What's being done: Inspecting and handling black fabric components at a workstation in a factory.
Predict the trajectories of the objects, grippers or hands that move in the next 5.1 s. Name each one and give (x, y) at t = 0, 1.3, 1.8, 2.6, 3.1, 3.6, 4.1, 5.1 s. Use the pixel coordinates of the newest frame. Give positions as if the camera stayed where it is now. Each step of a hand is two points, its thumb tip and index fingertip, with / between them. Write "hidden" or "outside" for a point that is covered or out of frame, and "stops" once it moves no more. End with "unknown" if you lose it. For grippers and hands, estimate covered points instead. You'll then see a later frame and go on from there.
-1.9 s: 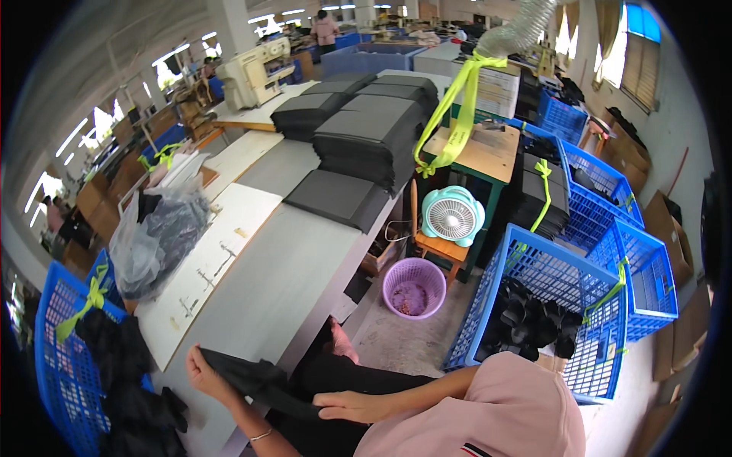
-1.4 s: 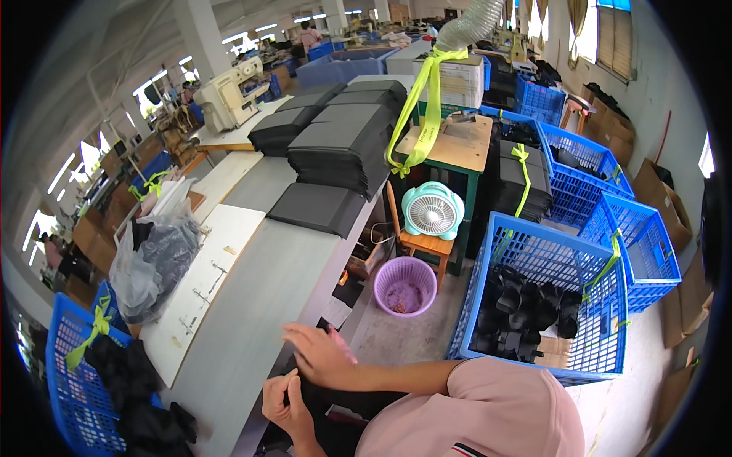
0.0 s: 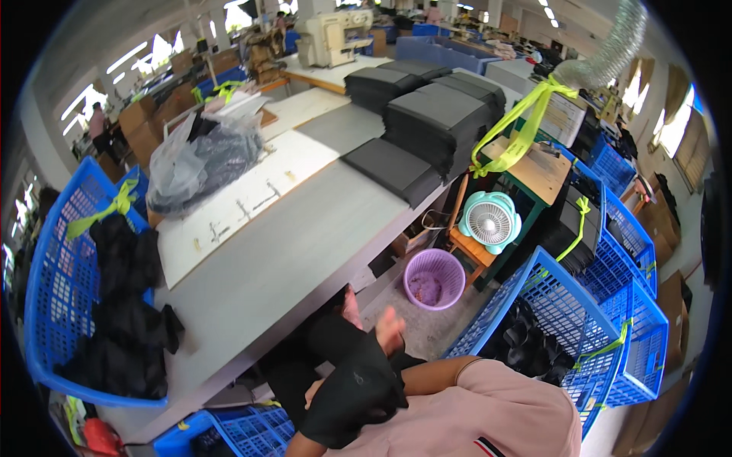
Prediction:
black fabric sleeve with loop: (355, 391) (314, 388) (302, 370) (271, 258) (284, 254) (284, 260) (275, 257) (270, 255)
left hand: (358, 297)/(381, 304) (313, 318)/(354, 303) (264, 311)/(304, 284) (267, 320)/(269, 311) (260, 275)/(279, 267) (276, 281)/(270, 278) (265, 294)/(246, 282) (293, 310)/(273, 300)
right hand: (311, 381)/(305, 377) (354, 263)/(345, 269) (329, 328)/(311, 314) (322, 229)/(322, 220) (304, 265)/(301, 259) (325, 248)/(306, 251) (316, 263)/(316, 248) (398, 169)/(402, 167)

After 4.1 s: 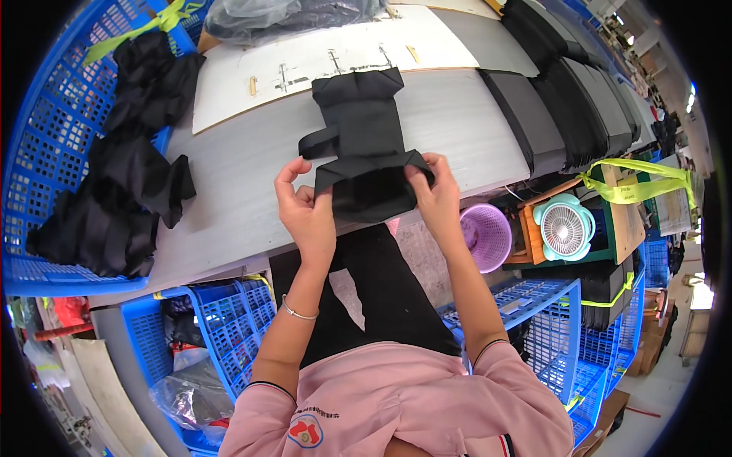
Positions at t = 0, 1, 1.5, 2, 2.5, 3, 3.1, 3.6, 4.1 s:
black fabric sleeve with loop: (364, 146) (359, 142) (359, 142) (359, 142) (358, 133) (403, 153) (397, 161) (428, 176) (420, 181)
flat black insert panel: hidden (528, 106) (455, 215) (439, 256) (406, 249) hidden hidden hidden hidden
left hand: (325, 186)/(307, 163) (359, 228)/(336, 203) (440, 251)/(466, 257) (457, 258)/(462, 233) (339, 200)/(341, 181) (413, 242)/(431, 236) (411, 263)/(433, 251) (408, 250)/(410, 211) (416, 253)/(421, 221)
right hand: (406, 176)/(416, 158) (533, 124)/(535, 124) (448, 278)/(452, 271) (463, 307)/(475, 295) (431, 282)/(434, 255) (397, 217)/(403, 203) (405, 214)/(407, 193) (453, 201)/(433, 185) (448, 208)/(427, 197)

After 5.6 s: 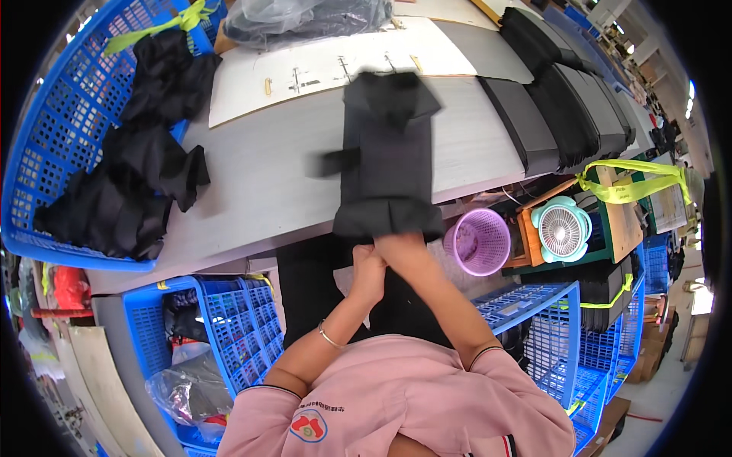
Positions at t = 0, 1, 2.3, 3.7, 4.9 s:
black fabric sleeve with loop: (389, 154) (374, 206) (500, 419) hidden hidden
black fabric sleeve with loop: hidden hidden hidden (244, 173) (387, 220)
left hand: (390, 243)/(392, 255) (380, 205)/(396, 180) (298, 210)/(300, 197) (233, 203)/(235, 176) (363, 192)/(367, 192)
right hand: (378, 237)/(374, 220) (362, 281)/(358, 260) (487, 427)/(482, 429) (313, 257)/(299, 240) (378, 192)/(367, 189)

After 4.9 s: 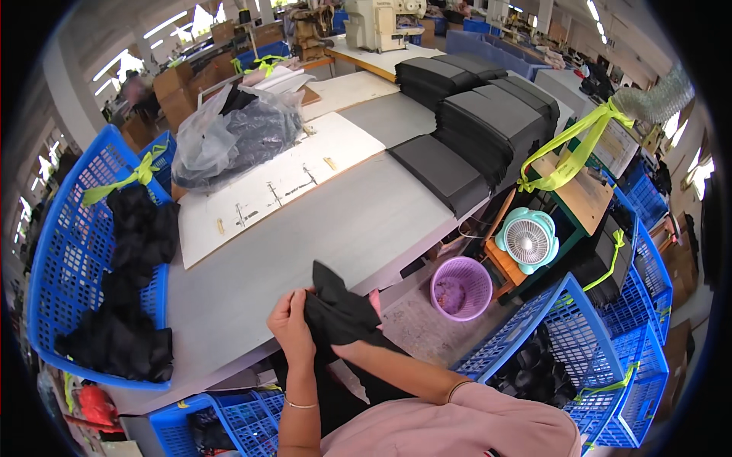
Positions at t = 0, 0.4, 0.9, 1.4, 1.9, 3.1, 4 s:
black fabric sleeve with loop: (339, 311) (289, 330) (352, 347) (354, 360) (332, 362) (305, 355) (287, 273)
left hand: (307, 296)/(312, 295) (225, 284)/(237, 283) (331, 328)/(328, 321) (334, 350)/(347, 337) (329, 293)/(333, 286) (320, 336)/(312, 317) (276, 317)/(263, 309)
right hand: (326, 290)/(317, 291) (346, 367)/(338, 364) (343, 320)/(337, 305) (323, 317)/(326, 322) (328, 381)/(322, 375) (331, 322)/(321, 297) (335, 265)/(333, 265)

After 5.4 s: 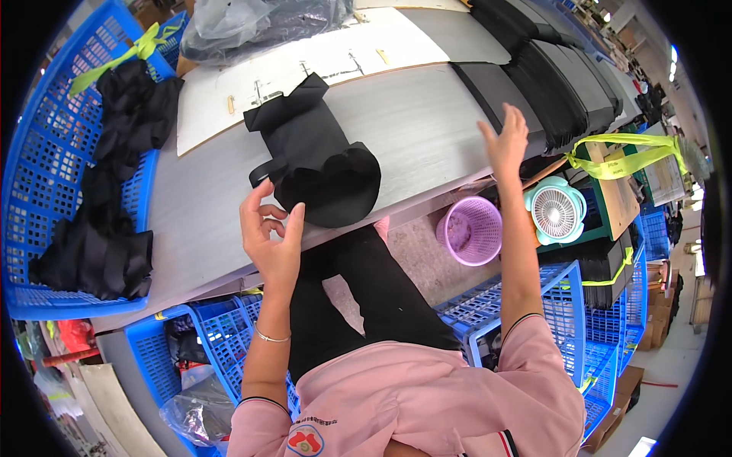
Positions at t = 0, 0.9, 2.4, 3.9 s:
black fabric sleeve with loop: (315, 154) (315, 154) (309, 146) (388, 173)
flat black insert panel: (499, 101) (432, 224) (380, 247) hidden
left hand: (292, 208)/(270, 184) (411, 253)/(444, 250) (299, 196)/(309, 172) (370, 249)/(372, 222)
right hand: (478, 125)/(501, 105) (430, 291)/(433, 282) (399, 280)/(399, 239) (415, 206)/(396, 193)

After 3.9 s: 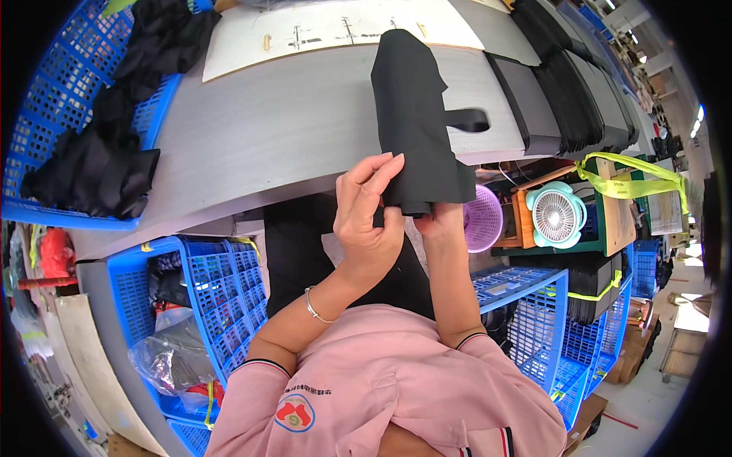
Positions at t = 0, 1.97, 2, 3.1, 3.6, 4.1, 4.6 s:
black fabric sleeve with loop: (416, 126) (392, 121) (387, 129) (366, 151) (368, 171) (497, 302) (481, 410)
left hand: (388, 192)/(399, 160) (385, 212)/(391, 213) (384, 213)/(390, 213) (386, 162)/(396, 126) (363, 174)/(374, 117) (354, 170)/(358, 158) (306, 187)/(308, 178)
right hand: (437, 161)/(419, 148) (372, 192)/(375, 168) (370, 194)/(373, 171) (362, 227)/(362, 210) (403, 204)/(409, 185) (488, 331)/(489, 332) (451, 420)/(460, 423)

